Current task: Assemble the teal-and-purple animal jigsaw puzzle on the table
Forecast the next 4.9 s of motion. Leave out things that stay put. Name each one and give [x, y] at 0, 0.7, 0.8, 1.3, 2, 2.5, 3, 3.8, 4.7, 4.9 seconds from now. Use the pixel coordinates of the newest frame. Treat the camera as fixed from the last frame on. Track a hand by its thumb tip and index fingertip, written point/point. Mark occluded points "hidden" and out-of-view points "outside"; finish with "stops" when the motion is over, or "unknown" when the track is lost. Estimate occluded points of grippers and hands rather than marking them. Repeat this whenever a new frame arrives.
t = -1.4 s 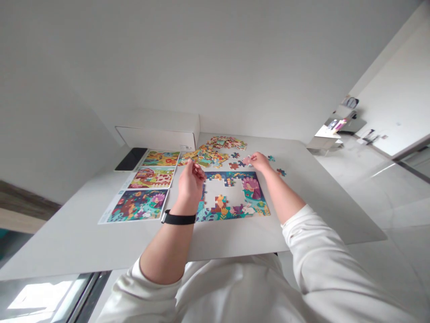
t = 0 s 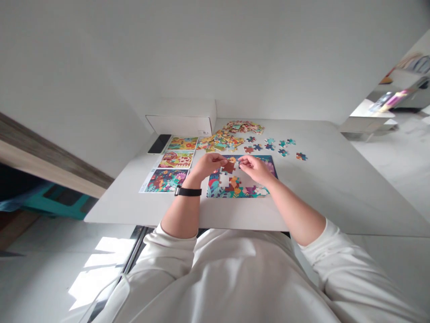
reddish-brown puzzle piece: [228, 167] [231, 172] [230, 175] [226, 181] stops
brown and blue puzzle piece: [249, 149] [249, 149] [249, 149] [249, 149] [249, 149] [249, 149] [249, 149] [249, 149] [244, 150] [238, 160]
left hand: [230, 163]/[225, 164] [230, 168]/[227, 168] [228, 170]/[226, 170] [222, 177]/[220, 179] [221, 177]/[218, 179] [221, 179]/[220, 178] [221, 183]/[220, 178] [214, 149]/[209, 161] [215, 149]/[216, 155] [221, 152]/[220, 154]
right hand: [239, 167]/[237, 163] [237, 174]/[231, 166] [236, 176]/[229, 169] [231, 184]/[223, 178] [230, 185]/[224, 182] [230, 186]/[226, 187] [229, 190]/[226, 188] [254, 150]/[251, 148] [248, 149]/[248, 146] [241, 154]/[240, 153]

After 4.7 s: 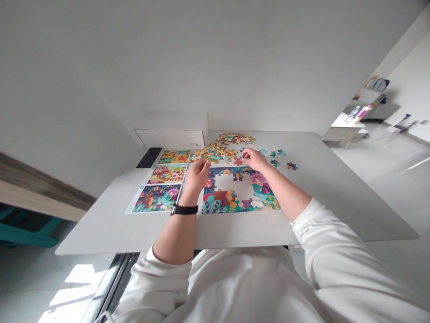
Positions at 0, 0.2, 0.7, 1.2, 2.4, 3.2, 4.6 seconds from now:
brown and blue puzzle piece: [238, 161] [234, 173] [226, 180] [227, 178] [219, 188] stops
left hand: [210, 162]/[210, 168] [215, 165]/[214, 167] [229, 183]/[224, 183] [226, 170]/[221, 176] [212, 178]/[208, 175] [214, 183]/[211, 179] [214, 174]/[216, 174]
right hand: [241, 160]/[241, 158] [236, 167]/[234, 166] [230, 175]/[227, 174] [230, 178]/[229, 176] [223, 190]/[220, 187] [222, 190]/[219, 188] [240, 164]/[239, 165]

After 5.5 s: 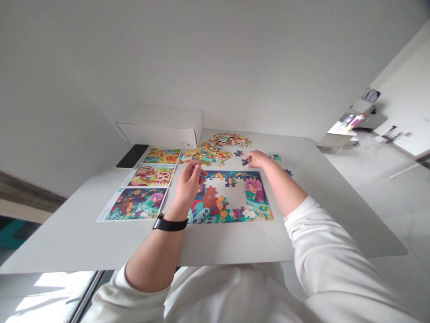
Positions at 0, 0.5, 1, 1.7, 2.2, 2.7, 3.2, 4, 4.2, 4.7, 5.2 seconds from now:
dark blue puzzle piece: [245, 161] [240, 156] [224, 176] [222, 173] [226, 179] [223, 178] [223, 178] [225, 182] stops
left hand: [202, 164]/[203, 166] [214, 156]/[210, 158] [222, 177]/[218, 176] [220, 173]/[214, 174] [225, 182]/[219, 179] [220, 178]/[215, 174] [218, 184]/[216, 175] [216, 186]/[221, 183] stops
right hand: [247, 168]/[245, 161] [241, 157]/[245, 157] [226, 176]/[228, 177] [222, 181]/[225, 179] [226, 176]/[229, 179] [227, 182]/[224, 175] [228, 184]/[224, 178] [232, 183]/[228, 183] stops

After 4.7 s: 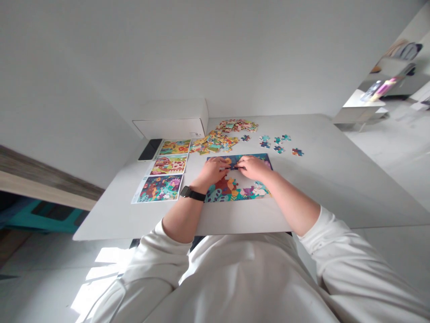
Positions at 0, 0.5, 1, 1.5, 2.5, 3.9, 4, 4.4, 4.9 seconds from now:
navy patterned puzzle piece: [246, 138] [246, 138] [246, 138] [246, 138] [245, 138] [228, 159] [227, 158] [226, 157] [222, 161]
left hand: [226, 171]/[230, 168] [227, 172]/[231, 169] [231, 174]/[236, 170] [232, 176]/[236, 171] [199, 143]/[194, 159] [224, 155]/[219, 158] [223, 154]/[219, 159] [223, 154]/[220, 158] [208, 153]/[209, 152]
right hand: [239, 169]/[234, 169] [238, 169]/[235, 169] [239, 171]/[235, 170] [237, 173]/[233, 170] [246, 142]/[248, 139] [235, 158]/[233, 154] [234, 159]/[232, 155] [233, 161]/[230, 160] [229, 162]/[223, 158]

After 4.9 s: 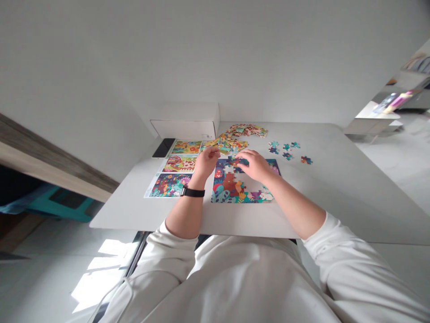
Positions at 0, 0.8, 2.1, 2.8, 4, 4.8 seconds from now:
navy patterned puzzle piece: [232, 162] [228, 168] [227, 170] [228, 171] hidden [230, 168]
left hand: [219, 154]/[220, 153] [220, 165]/[223, 162] [224, 169]/[223, 162] [226, 171]/[224, 162] [229, 174]/[231, 166] [227, 160]/[223, 164]
right hand: [238, 164]/[233, 160] [233, 170]/[229, 169] [233, 178]/[229, 175] [236, 177]/[233, 176] [236, 178]/[233, 176] [293, 145]/[288, 142]

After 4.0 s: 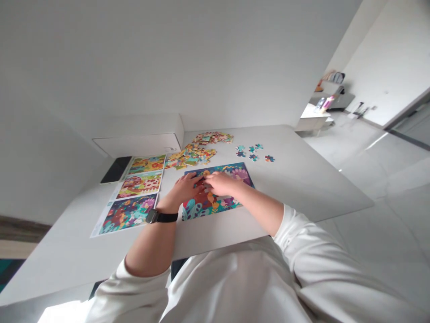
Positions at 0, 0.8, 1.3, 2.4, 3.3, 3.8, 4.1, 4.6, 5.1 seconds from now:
orange and teal puzzle piece: [269, 159] [269, 158] [269, 158] [218, 173] [213, 176] [212, 184] [211, 186] [209, 187] [208, 189]
left hand: [201, 186]/[203, 177] [195, 172]/[192, 177] [195, 172]/[193, 167] [216, 178]/[214, 175] [216, 179]/[212, 176] [196, 169]/[192, 180] [200, 180]/[200, 177] [203, 184]/[200, 178] [205, 184]/[200, 179]
right hand: [208, 189]/[206, 187] [256, 148]/[251, 146] [270, 162]/[271, 159] [221, 172]/[225, 171] [221, 178]/[218, 177] [220, 184]/[215, 182] [218, 189]/[213, 188] stops

